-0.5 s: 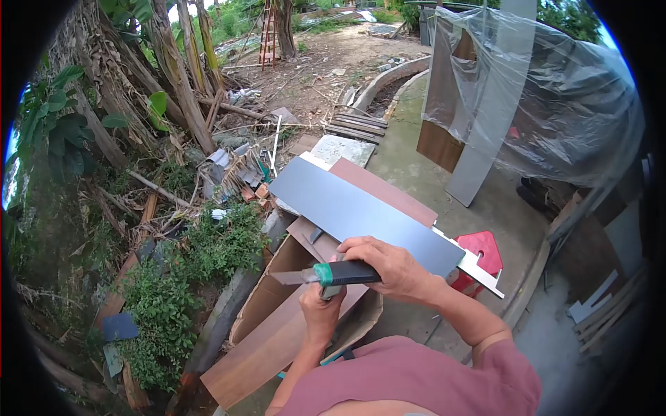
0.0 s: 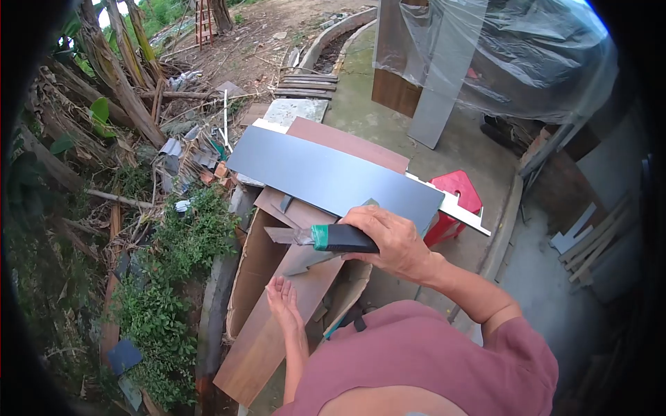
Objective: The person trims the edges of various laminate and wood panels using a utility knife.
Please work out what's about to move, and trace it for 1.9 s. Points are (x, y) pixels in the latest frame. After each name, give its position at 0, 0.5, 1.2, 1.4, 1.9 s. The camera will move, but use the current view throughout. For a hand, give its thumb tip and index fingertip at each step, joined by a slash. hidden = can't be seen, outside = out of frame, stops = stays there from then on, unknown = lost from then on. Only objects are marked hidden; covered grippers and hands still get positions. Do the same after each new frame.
green and black utility knife: (327, 237) (438, 239) (447, 221) (439, 202) (425, 171)
narrow grey laminate panel: (325, 256) (357, 252) (357, 197) (363, 183) (357, 149)
left hand: (292, 291)/(287, 277) (297, 264)/(322, 249) (320, 188)/(327, 194) (325, 168)/(330, 173) (327, 147)/(327, 150)
right hand: (349, 253)/(350, 223) (425, 258)/(439, 236) (441, 220)/(441, 226) (434, 200)/(434, 205) (420, 168)/(421, 172)

